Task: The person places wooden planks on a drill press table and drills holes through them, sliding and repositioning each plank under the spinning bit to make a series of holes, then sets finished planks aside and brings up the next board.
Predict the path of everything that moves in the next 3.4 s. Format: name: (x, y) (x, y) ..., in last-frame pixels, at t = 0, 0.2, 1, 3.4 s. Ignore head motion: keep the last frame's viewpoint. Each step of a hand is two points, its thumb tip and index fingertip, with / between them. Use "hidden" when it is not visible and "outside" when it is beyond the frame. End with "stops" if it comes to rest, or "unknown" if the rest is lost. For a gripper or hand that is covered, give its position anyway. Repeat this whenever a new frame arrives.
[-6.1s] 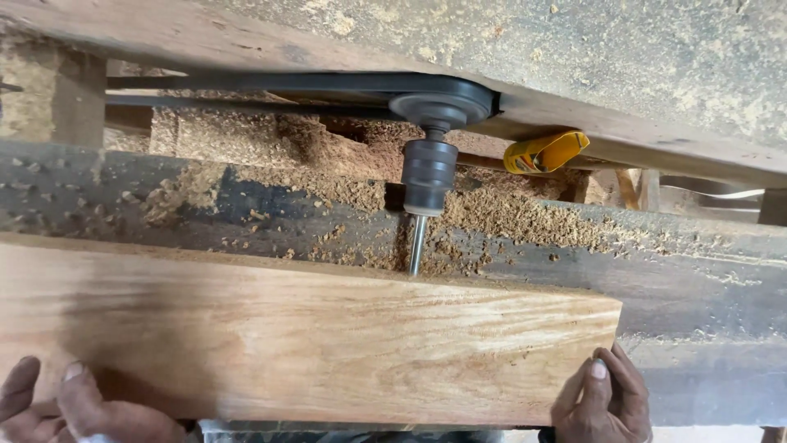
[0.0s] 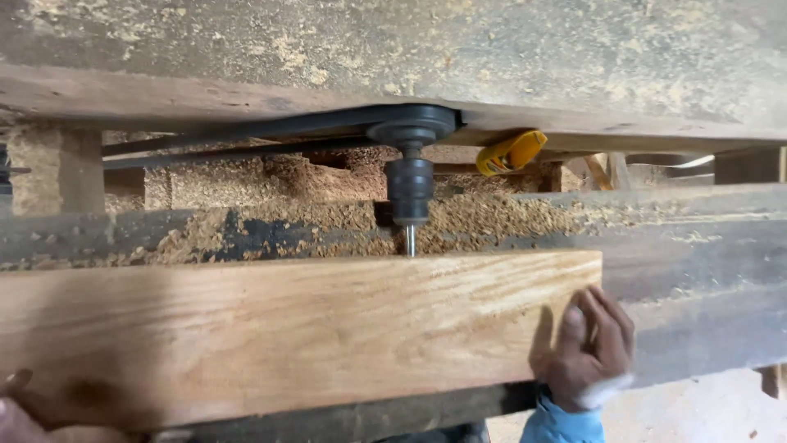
long light wooden plank: (301, 336) (304, 347) (298, 377) (293, 323)
right hand: (583, 314)/(585, 306) (564, 304)/(594, 273) (552, 340)/(580, 305) (549, 267)/(590, 226)

